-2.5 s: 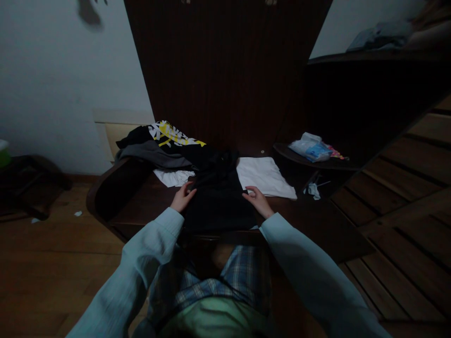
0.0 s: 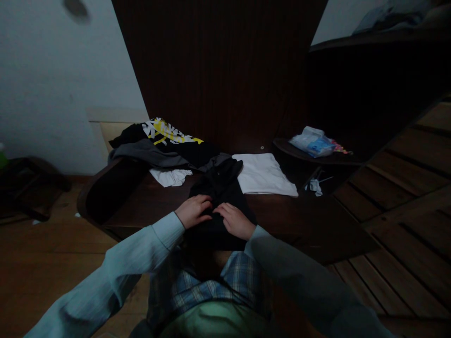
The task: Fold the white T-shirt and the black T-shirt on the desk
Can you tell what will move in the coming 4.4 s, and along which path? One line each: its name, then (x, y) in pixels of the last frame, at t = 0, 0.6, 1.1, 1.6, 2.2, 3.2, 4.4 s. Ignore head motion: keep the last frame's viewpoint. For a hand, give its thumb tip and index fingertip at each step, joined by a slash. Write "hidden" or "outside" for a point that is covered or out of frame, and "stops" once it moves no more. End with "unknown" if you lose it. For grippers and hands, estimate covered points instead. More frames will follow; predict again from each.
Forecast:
left hand: (209, 213)/(210, 208) (197, 157)/(198, 150) (212, 186)/(215, 184) (222, 224)/(226, 220) (226, 227)/(233, 215) stops
right hand: (225, 218)/(212, 214) (226, 218)/(213, 215) (225, 219)/(210, 213) (226, 212)/(221, 210) (207, 153)/(208, 152) (234, 159)/(233, 157) (217, 163)/(219, 164)

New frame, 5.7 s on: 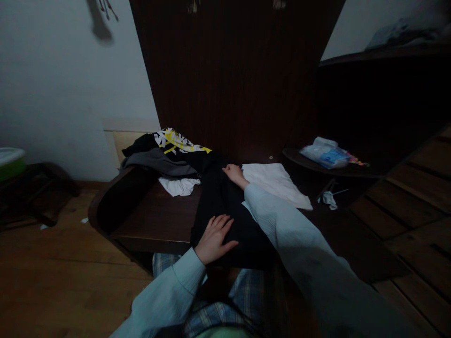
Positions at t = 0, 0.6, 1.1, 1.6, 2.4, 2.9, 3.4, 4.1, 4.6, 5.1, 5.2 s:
black T-shirt with white logo: (227, 207) (224, 205) (225, 208) (226, 212) (225, 218) (227, 206) (229, 206) (226, 216) stops
left hand: (237, 244)/(235, 222) (237, 245)/(236, 223) (233, 236)/(236, 222) (226, 233)/(219, 238) (190, 251)/(201, 238) (198, 226)/(202, 235) (204, 219)/(200, 221) (201, 205)/(197, 195) (200, 204)/(203, 200) (203, 208)/(208, 203) (203, 208)/(208, 204)
right hand: (223, 170)/(224, 174) (223, 171)/(222, 177) (228, 194)/(223, 189) (266, 261)/(254, 245) (274, 255)/(257, 245) (269, 222)/(266, 230) (261, 224)/(260, 219) (254, 208)/(256, 203) (258, 207)/(258, 204) (236, 193)/(238, 192) (226, 188)/(230, 188)

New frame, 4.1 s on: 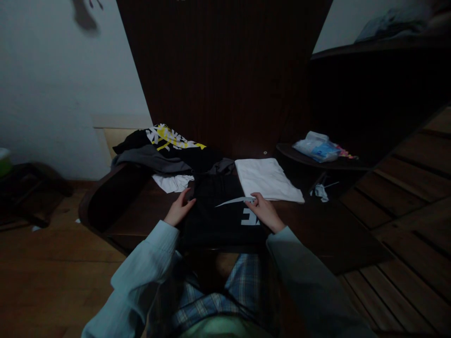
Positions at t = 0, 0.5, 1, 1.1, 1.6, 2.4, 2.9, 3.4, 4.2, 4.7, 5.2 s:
black T-shirt with white logo: (221, 210) (221, 210) (219, 210) (219, 211) (218, 214) (214, 214) (214, 217) (214, 217) (213, 217) (213, 220) (213, 221)
left hand: (195, 201)/(191, 190) (193, 199)/(197, 195) (197, 203)/(202, 198) (197, 203)/(202, 199) (197, 203)/(201, 200) (198, 190)/(194, 187) (202, 188)/(199, 186) (199, 181)/(198, 183) (197, 182)/(192, 178) (207, 196)/(212, 191) (206, 193)/(210, 192)
right hand: (248, 201)/(250, 197) (251, 201)/(251, 198) (229, 187)/(231, 186) (220, 183)/(224, 183) (211, 186)/(209, 187) (216, 187)/(214, 186) (210, 193)/(208, 189) (211, 191)/(212, 189) (223, 183)/(221, 180) (218, 190)/(218, 186) (216, 187)/(214, 188)

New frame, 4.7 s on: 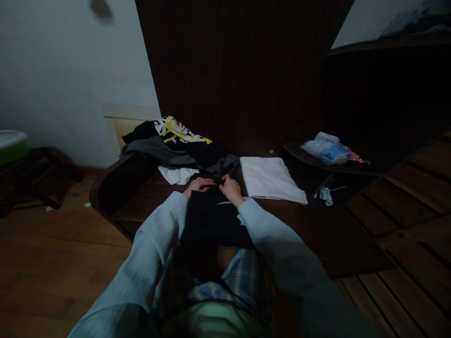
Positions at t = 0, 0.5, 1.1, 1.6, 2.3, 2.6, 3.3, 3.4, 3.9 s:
black T-shirt with white logo: (214, 214) (214, 215) (220, 213) (219, 204) (218, 201) stops
left hand: (210, 190)/(215, 186) (209, 187)/(213, 186) (203, 199)/(201, 199) (198, 185)/(197, 185) (193, 182)/(193, 183) (194, 179)/(193, 180) (195, 183)/(193, 175) (195, 183)/(193, 175) (187, 201)/(187, 192)
right hand: (221, 185)/(221, 181) (219, 183)/(217, 183) (246, 202)/(247, 201) (240, 185)/(243, 184) (239, 184)/(239, 185) (243, 182)/(241, 182) (242, 186)/(243, 181) (242, 186)/(243, 182) (251, 206)/(254, 197)

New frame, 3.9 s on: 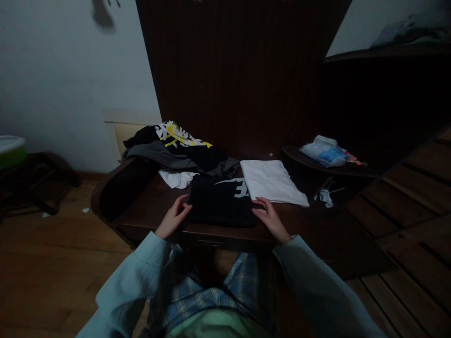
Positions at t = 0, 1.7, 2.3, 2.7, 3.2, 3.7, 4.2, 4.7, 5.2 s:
black T-shirt with white logo: (221, 202) (222, 225) (221, 209) (224, 201) (220, 201) (219, 209) (228, 202) stops
left hand: (189, 205)/(189, 196) (188, 229)/(199, 225) (193, 207)/(192, 211) (196, 184)/(198, 192) (200, 194)/(195, 185) (191, 199)/(177, 184) (203, 224)/(202, 220) (206, 218)/(209, 218) (202, 214)/(205, 214)
right hand: (253, 209)/(255, 200) (264, 239)/(246, 229) (246, 219)/(238, 212) (249, 188)/(245, 185) (241, 203)/(244, 190) (242, 199)/(233, 183) (240, 195)/(236, 182) (260, 232)/(252, 221) (260, 218)/(256, 216)

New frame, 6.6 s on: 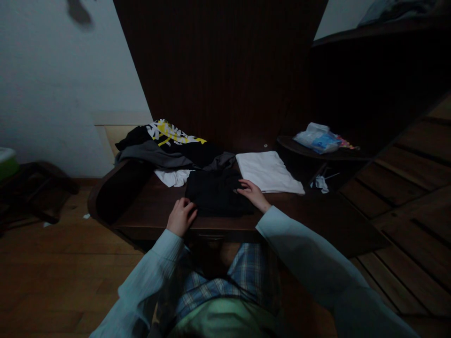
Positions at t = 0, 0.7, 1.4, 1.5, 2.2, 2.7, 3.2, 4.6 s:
black T-shirt with white logo: (216, 192) (215, 194) (214, 201) (212, 201) (218, 207) (216, 202) stops
left hand: (195, 210)/(195, 209) (198, 213)/(198, 213) (204, 226)/(204, 225) (213, 226)/(213, 225) (188, 205)/(190, 201) (192, 211)/(188, 212) (192, 202)/(191, 206) (187, 217)/(190, 217)
right hand: (237, 190)/(238, 183) (237, 203)/(234, 197) (243, 200)/(237, 194) (244, 197)/(239, 192) (246, 217)/(238, 211) (242, 195)/(237, 197) (244, 194)/(246, 200) (252, 211)/(248, 213)

